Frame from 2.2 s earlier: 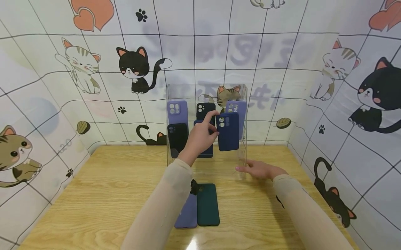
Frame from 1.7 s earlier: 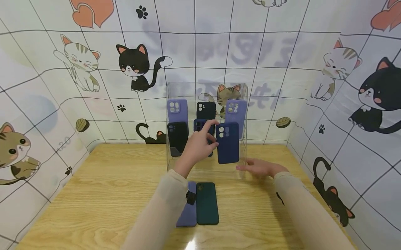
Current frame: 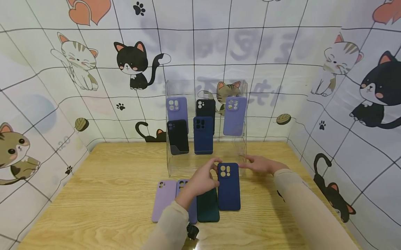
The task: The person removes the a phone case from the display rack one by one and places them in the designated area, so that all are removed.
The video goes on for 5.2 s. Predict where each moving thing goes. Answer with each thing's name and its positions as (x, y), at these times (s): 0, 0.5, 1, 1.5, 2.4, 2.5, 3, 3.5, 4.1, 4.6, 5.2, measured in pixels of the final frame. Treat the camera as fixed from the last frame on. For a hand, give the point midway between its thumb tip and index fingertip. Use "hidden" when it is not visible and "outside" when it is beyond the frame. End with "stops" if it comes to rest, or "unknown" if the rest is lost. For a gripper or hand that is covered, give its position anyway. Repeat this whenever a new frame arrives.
navy blue phone case: (229, 187) (229, 190) (229, 194) (229, 195) (229, 199) stops
left hand: (224, 172) (225, 175) (223, 178) (222, 180) (222, 185) (222, 186) (221, 187) (223, 170) (208, 129) (202, 121) (202, 126)

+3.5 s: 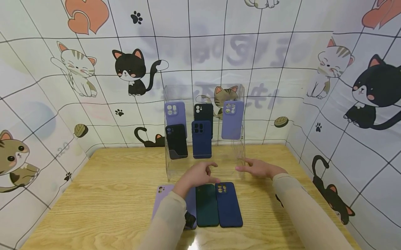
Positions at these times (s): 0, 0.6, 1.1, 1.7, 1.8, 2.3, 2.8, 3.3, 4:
navy blue phone case: (202, 140) (202, 140) (202, 140) (202, 140) (203, 140) (205, 140) (206, 138) (207, 135) (212, 133)
left hand: (221, 173) (206, 132) (200, 125) (201, 129) (201, 130) (202, 131) (203, 129) (203, 125) (207, 122)

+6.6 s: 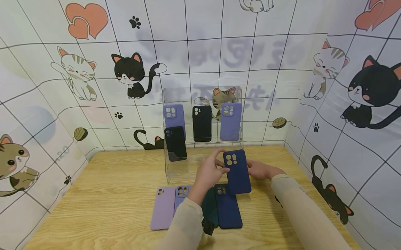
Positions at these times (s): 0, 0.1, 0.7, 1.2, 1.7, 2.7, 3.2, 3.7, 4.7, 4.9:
navy blue phone case: (237, 172) (239, 176) (246, 187) (250, 196) (250, 200) (250, 204) stops
left hand: (231, 160) (232, 163) (239, 174) (243, 180) (243, 185) (241, 191) (241, 186) (223, 154) (177, 131) (174, 132)

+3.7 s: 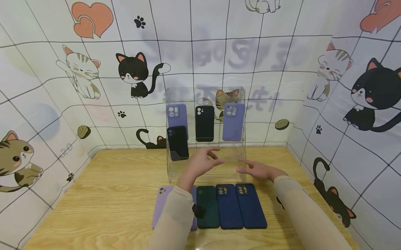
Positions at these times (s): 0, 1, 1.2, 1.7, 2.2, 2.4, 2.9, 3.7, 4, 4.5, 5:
black phone case: (178, 143) (178, 143) (178, 143) (181, 145) (182, 145) (182, 145) (183, 144) (181, 140) (179, 136) (173, 131) (160, 142)
left hand: (225, 155) (180, 130) (176, 132) (178, 135) (178, 137) (178, 137) (178, 137) (176, 133) (174, 129) (166, 124) (152, 133)

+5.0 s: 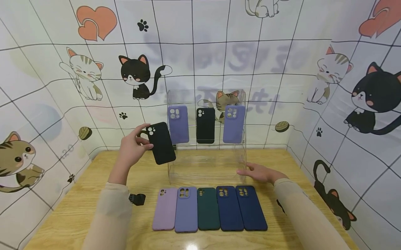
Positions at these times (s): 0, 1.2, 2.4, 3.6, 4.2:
black phone case: (161, 143) (142, 205) (145, 208) stops
left hand: (153, 134) (139, 192) (146, 179) (185, 118) (178, 112)

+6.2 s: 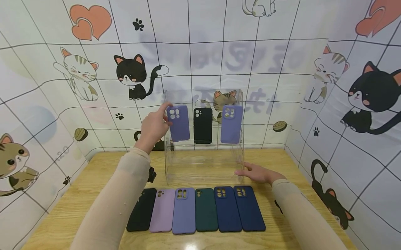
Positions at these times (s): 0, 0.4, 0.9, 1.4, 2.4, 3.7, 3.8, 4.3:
lavender purple phone case: (179, 123) (177, 117) (158, 106) (135, 128) (112, 192) (119, 213) stops
left hand: (173, 114) (169, 108) (149, 97) (128, 116) (112, 176) (119, 197) (118, 197) (140, 178)

